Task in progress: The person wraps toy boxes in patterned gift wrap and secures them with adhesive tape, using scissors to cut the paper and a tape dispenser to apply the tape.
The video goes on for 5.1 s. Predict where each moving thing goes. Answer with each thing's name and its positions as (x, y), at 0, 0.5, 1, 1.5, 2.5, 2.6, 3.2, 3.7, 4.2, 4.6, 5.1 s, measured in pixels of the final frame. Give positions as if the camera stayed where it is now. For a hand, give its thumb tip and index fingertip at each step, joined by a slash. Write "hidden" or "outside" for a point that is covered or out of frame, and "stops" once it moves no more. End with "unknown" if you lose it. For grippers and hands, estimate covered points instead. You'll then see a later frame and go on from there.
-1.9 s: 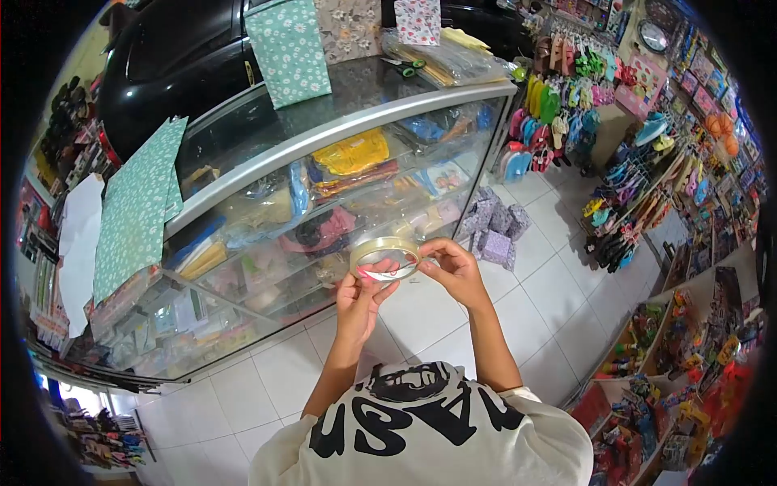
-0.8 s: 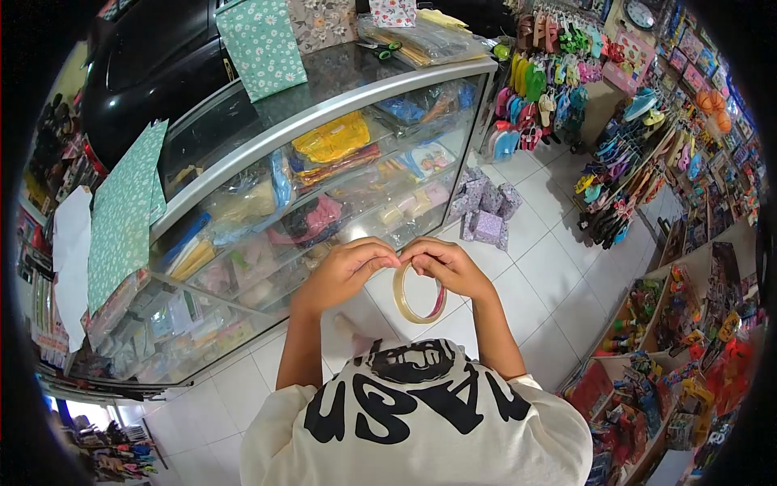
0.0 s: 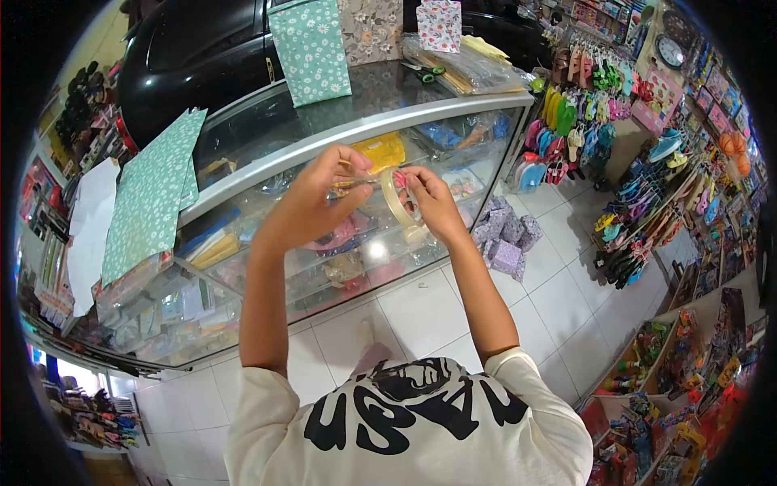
roll of clear adhesive tape: (401, 198) (361, 124) (365, 94) (374, 90) (370, 87) (368, 85) (381, 93) (391, 99) stops
green and black scissors: (424, 72) (424, 72) (411, 64) (414, 67) (414, 58) (417, 57) (463, 76) (491, 61) (483, 60) stops
left hand: (368, 195)/(361, 170) (333, 91)/(326, 73) (360, 47)/(361, 37) (368, 57)/(369, 35) (369, 41)/(367, 31) (368, 34)/(366, 26) (403, 79)/(399, 71) (398, 84)/(393, 73) (348, 52)/(337, 39) (287, 15)/(293, 18) (277, 7)/(276, 5)
right hand: (408, 175)/(396, 177) (366, 105)/(356, 108) (417, 68)/(419, 61) (428, 72)/(427, 69) (430, 67)/(416, 57) (436, 67)/(420, 57) (483, 87)/(474, 76) (510, 74)/(499, 57) (372, 47)/(373, 46) (328, 13)/(327, 15) outside

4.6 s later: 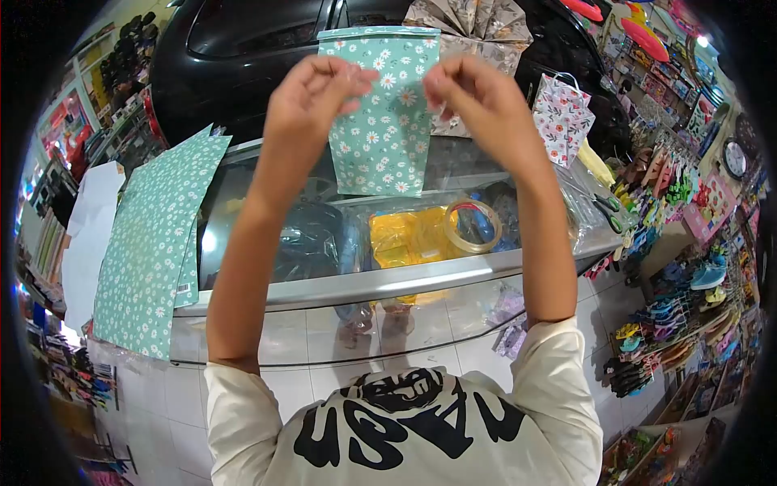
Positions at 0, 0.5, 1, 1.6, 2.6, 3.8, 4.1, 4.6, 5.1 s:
left hand: (349, 69)/(361, 74) (336, 33)/(337, 28) (345, 38)/(346, 39) (350, 42)/(344, 41) (342, 37)/(352, 25) (343, 42)/(347, 24) (339, 33)/(344, 24) (332, 20)/(342, 12) (335, 37)/(338, 24)
right hand: (429, 84)/(424, 83) (409, 18)/(429, 37) (412, 29)/(427, 44) (410, 34)/(427, 42) (396, 23)/(396, 24) (385, 31)/(386, 19) stops

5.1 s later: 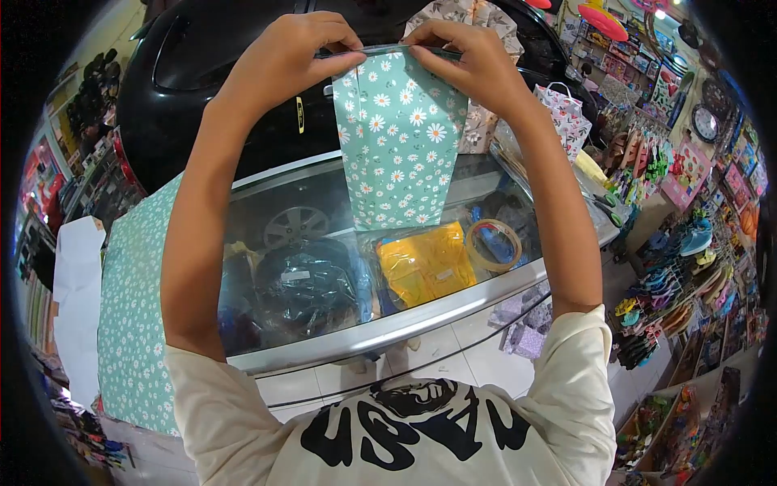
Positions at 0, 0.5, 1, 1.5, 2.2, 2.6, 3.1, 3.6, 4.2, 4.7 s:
left hand: (356, 62)/(357, 46) (385, 59)/(384, 42) (370, 53)/(371, 43) (361, 56)/(365, 46) (349, 71)/(359, 59) (349, 70)/(357, 56) (379, 63)/(371, 63) (384, 70)/(375, 67) (379, 77)/(378, 68) (368, 76)/(378, 55)
right hand: (416, 53)/(409, 39) (416, 54)/(415, 41) (439, 54)/(433, 46) (441, 54)/(435, 42) (445, 66)/(437, 57) (446, 63)/(437, 57) (448, 62)/(438, 58) (420, 62)/(416, 58) (412, 73)/(409, 64) (429, 67)/(416, 53)

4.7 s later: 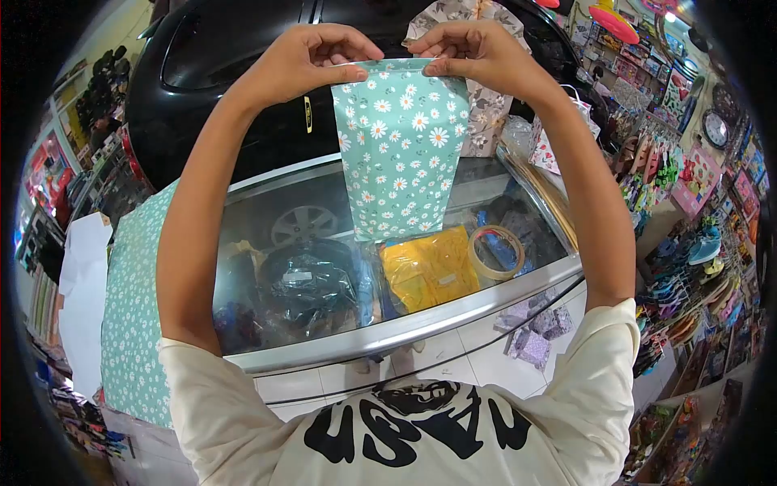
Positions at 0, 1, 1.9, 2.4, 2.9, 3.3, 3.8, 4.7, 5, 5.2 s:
green daisy-print wrapped gift: (399, 149) (407, 155) (557, 245) (646, 379) (609, 365) (621, 332) (620, 302) (567, 347) stops
left hand: (363, 79)/(375, 58) (348, 64)/(346, 42) (541, 296)/(461, 171) (613, 444)/(634, 413) (604, 371)/(595, 348) (627, 335)/(619, 314) (583, 291)/(570, 285) (536, 366)/(533, 365) (554, 365)/(549, 358) (579, 362)/(578, 355)
right hand: (427, 69)/(415, 55) (434, 72)/(428, 47) (574, 284)/(617, 207) (634, 411)/(654, 383) (628, 373)/(644, 349) (637, 330)/(640, 321) (623, 308)/(630, 299) (564, 352)/(577, 352) (564, 369)/(579, 363) (578, 372)/(578, 364)

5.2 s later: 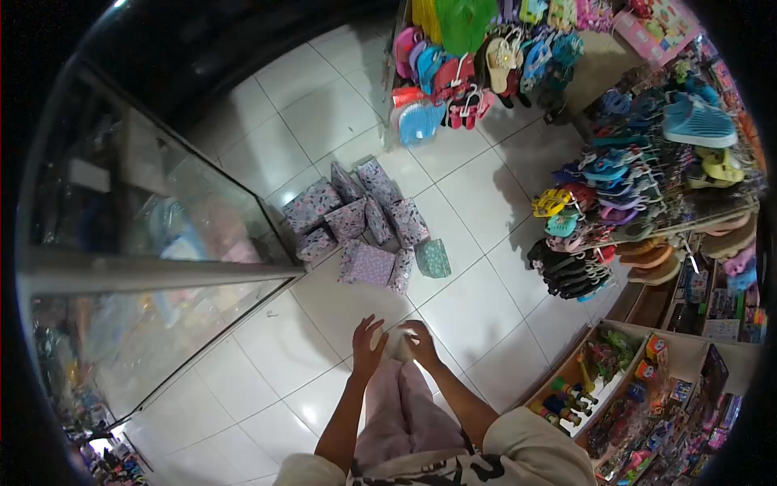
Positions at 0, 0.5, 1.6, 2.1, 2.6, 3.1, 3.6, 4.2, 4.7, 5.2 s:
left hand: (386, 336)/(382, 323) (329, 434)/(319, 428) outside outside outside outside outside (619, 471)/(636, 473) (672, 405)/(694, 393) (697, 373)/(708, 363)
right hand: (402, 341)/(403, 327) (351, 425)/(326, 430) outside outside outside outside outside (616, 472)/outside (670, 405)/(673, 415) (693, 374)/(702, 373)

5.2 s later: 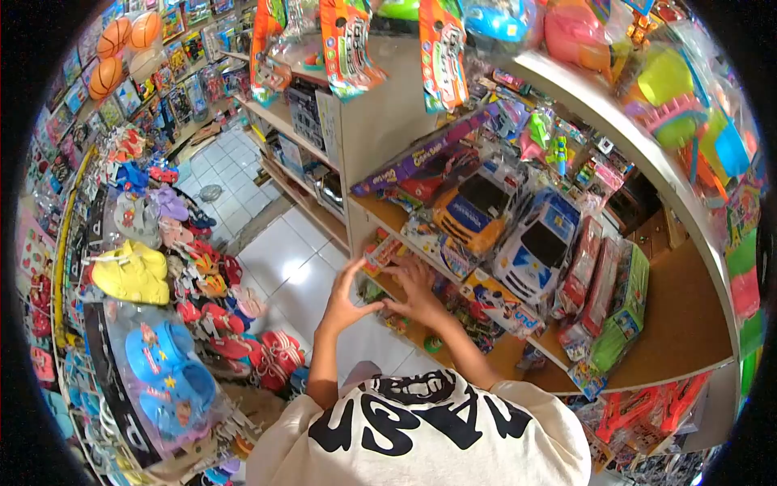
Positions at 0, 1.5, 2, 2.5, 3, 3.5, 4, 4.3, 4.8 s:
small pink pony toy box: hidden (282, 91) (282, 91) (282, 91) (282, 91) (281, 92) (256, 107) (253, 111) (255, 118)
left hand: (383, 305)/(365, 261) (267, 153)/(275, 147) (265, 133)/(270, 130) (256, 116)/(260, 116) (246, 113)/(253, 104) (244, 111)/(250, 104) (251, 103)/(262, 100) (250, 107)/(261, 105) (252, 114)/(263, 112)
right hand: (386, 304)/(386, 269) (271, 154)/(271, 142) (268, 135)/(270, 129) (257, 117)/(261, 112) (252, 104)/(260, 99) (278, 93)/(290, 84) (259, 101)/(271, 99) (256, 108)/(267, 106) (252, 117)/(264, 114)

